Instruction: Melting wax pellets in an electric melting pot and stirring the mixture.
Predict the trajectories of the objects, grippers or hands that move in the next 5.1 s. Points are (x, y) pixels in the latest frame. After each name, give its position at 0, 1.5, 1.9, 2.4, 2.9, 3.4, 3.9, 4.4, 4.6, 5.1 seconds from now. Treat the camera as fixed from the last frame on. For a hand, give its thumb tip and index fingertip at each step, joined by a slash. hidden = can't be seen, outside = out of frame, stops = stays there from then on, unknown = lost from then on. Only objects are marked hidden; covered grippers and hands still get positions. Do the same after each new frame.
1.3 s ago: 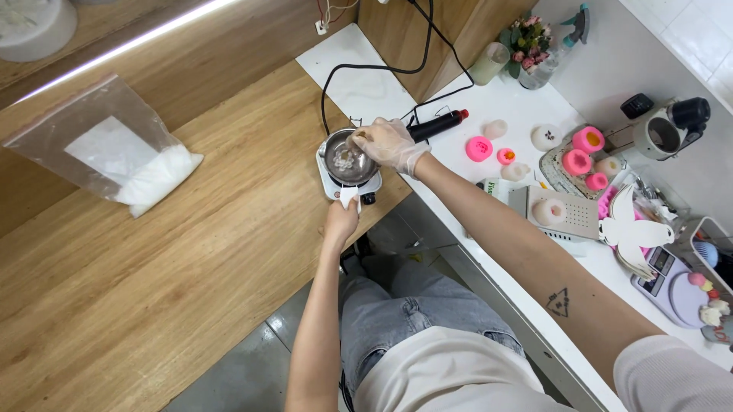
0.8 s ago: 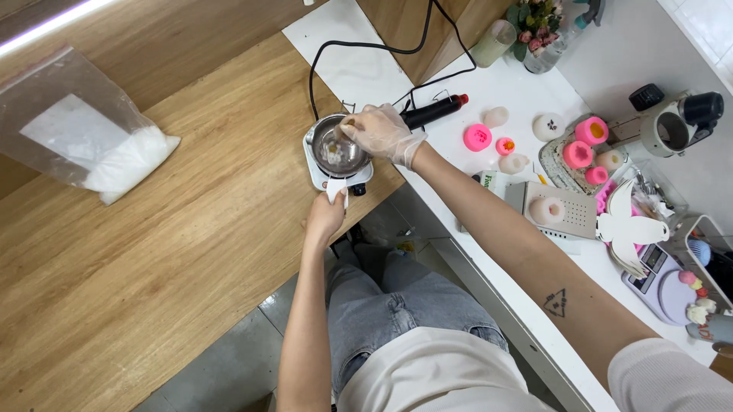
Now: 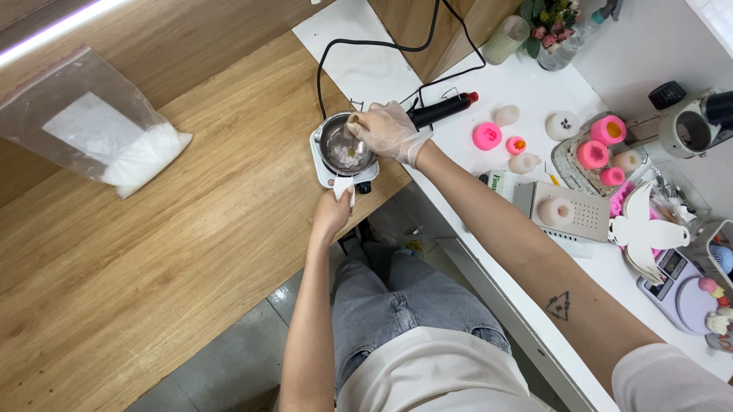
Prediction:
steel melting pot with white handle: (348, 145) (347, 146) (346, 146) (346, 145) (347, 146) (349, 147) (344, 146) (338, 137) stops
black heat gun with red nozzle: (439, 111) (439, 111) (439, 111) (439, 111) (439, 111) (439, 111) (439, 111) (429, 95) (430, 95) (442, 71)
right hand: (350, 124)/(352, 136) (343, 129)/(345, 132) (351, 130)/(349, 135) (352, 127)/(353, 131) (350, 125)/(353, 134) (356, 115)/(356, 128) (368, 108)/(366, 103) (430, 106)/(421, 90) (413, 114)/(406, 98) (420, 54)/(431, 36)

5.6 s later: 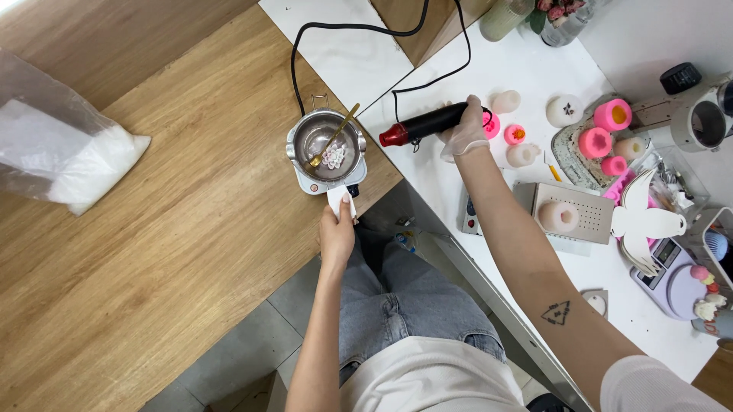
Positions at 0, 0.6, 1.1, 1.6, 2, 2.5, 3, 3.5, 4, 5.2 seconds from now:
black heat gun with red nozzle: (432, 122) (422, 124) (420, 122) (421, 122) (421, 123) (420, 127) (431, 148) (423, 148) (431, 150) (425, 120)
right hand: (471, 93)/(452, 103) (473, 91)/(448, 101) (472, 89)/(447, 100) (473, 89)/(449, 99) (472, 90)/(451, 100) (471, 94)/(452, 104) (488, 124)/(468, 126) (486, 126)/(470, 128) (495, 131)/(487, 135) (487, 82)/(485, 86)

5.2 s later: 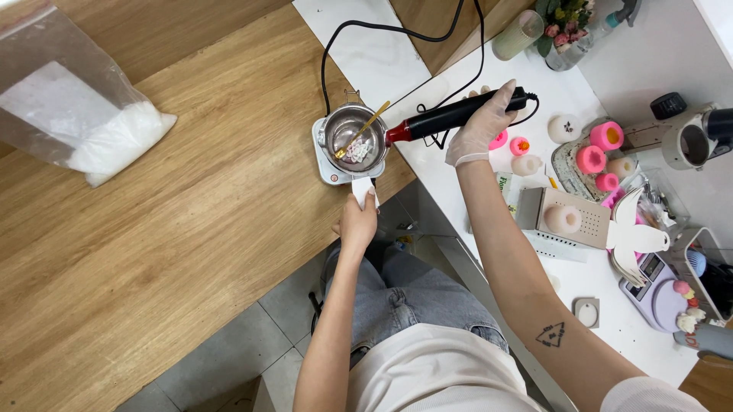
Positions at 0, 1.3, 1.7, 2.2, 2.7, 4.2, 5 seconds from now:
steel melting pot with white handle: (354, 140) (364, 144) stops
black heat gun with red nozzle: (454, 116) (409, 89) (402, 89) (400, 93) (401, 94) (403, 89) (431, 98)
right hand: (515, 83)/(510, 88) (419, 61)/(429, 52) (407, 66)/(414, 60) (408, 69)/(416, 60) (405, 73)/(413, 65) (439, 49)/(433, 53) (470, 63)/(455, 63)

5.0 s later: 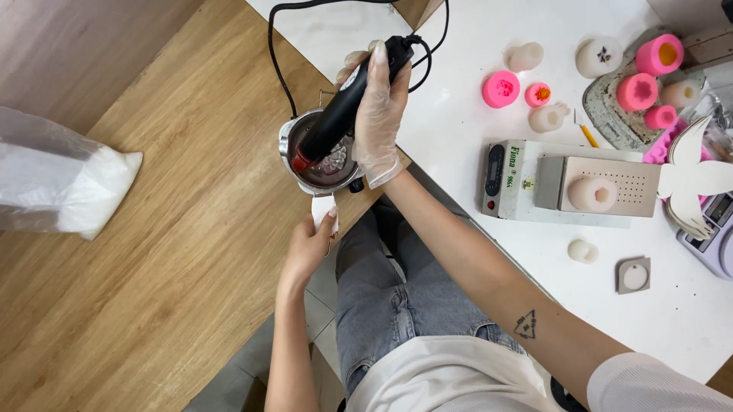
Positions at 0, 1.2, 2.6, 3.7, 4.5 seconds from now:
steel melting pot with white handle: (322, 152) (323, 155) (322, 155) (322, 155) (336, 146)
black heat gun with red nozzle: (347, 105) (344, 108) (347, 111) (359, 113) (355, 269)
left hand: (333, 210)/(333, 226) (334, 210)/(333, 230) (331, 211)/(331, 229) (331, 212)/(333, 230) (341, 222)/(348, 226)
right hand: (382, 50)/(372, 50) (355, 62)/(345, 58) (360, 64)/(353, 60) (375, 75)/(369, 67) (357, 340)/(356, 318)

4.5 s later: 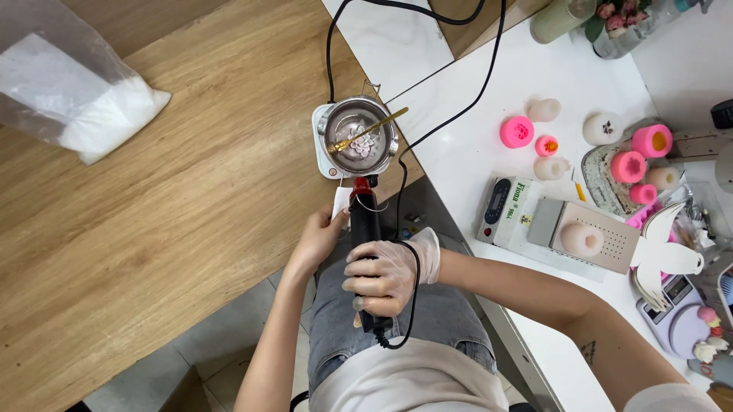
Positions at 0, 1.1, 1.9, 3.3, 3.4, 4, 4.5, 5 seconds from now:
black heat gun with red nozzle: (368, 254) (362, 250) (353, 252) (337, 240) (332, 237) (377, 254) (380, 246) (377, 244)
left hand: (345, 211)/(349, 216) (357, 211)/(364, 219) (364, 218)/(369, 218) (338, 256)/(339, 248) (329, 252)/(322, 243) (352, 210)/(358, 213) (348, 201)/(346, 218) (348, 203)/(348, 217)
right hand: (354, 324)/(363, 301) (346, 301)/(351, 302) (338, 302)/(341, 304) (319, 284)/(320, 280) (314, 282)/(312, 279) (358, 324)/(368, 302) (362, 293)/(366, 294) (362, 292)/(362, 288)

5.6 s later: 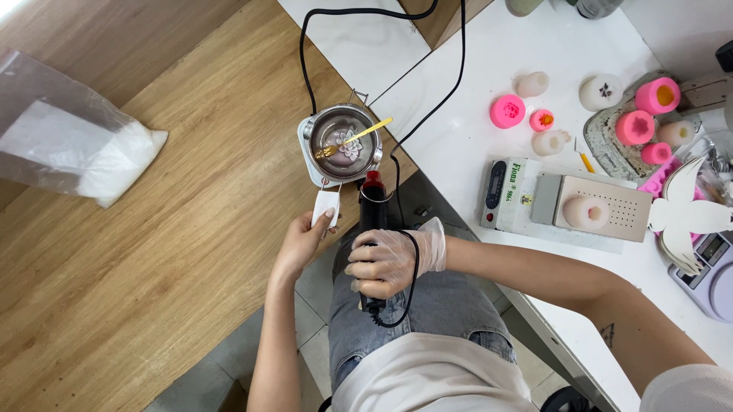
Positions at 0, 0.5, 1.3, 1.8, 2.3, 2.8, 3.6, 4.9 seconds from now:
steel melting pot with white handle: (344, 143) (336, 146) (341, 152) (333, 154) (334, 168) (333, 174) (334, 178) (342, 176)
black heat gun with red nozzle: (372, 238) (432, 182) (453, 156) (446, 136) (408, 76) (358, 65) (298, 54) (235, 84)
left hand: (330, 212)/(333, 226) (326, 211)/(334, 219) (343, 219)/(353, 228) (333, 224)/(341, 235) (318, 233)/(324, 246) (318, 238)/(325, 246) (318, 242)/(324, 249) (327, 240)/(331, 246)
right hand: (358, 283)/(358, 281) (438, 197)/(445, 172) (529, 138)/(499, 139) (527, 116)/(523, 122) (464, 17)/(465, 22) outside outside (167, 34)/outside

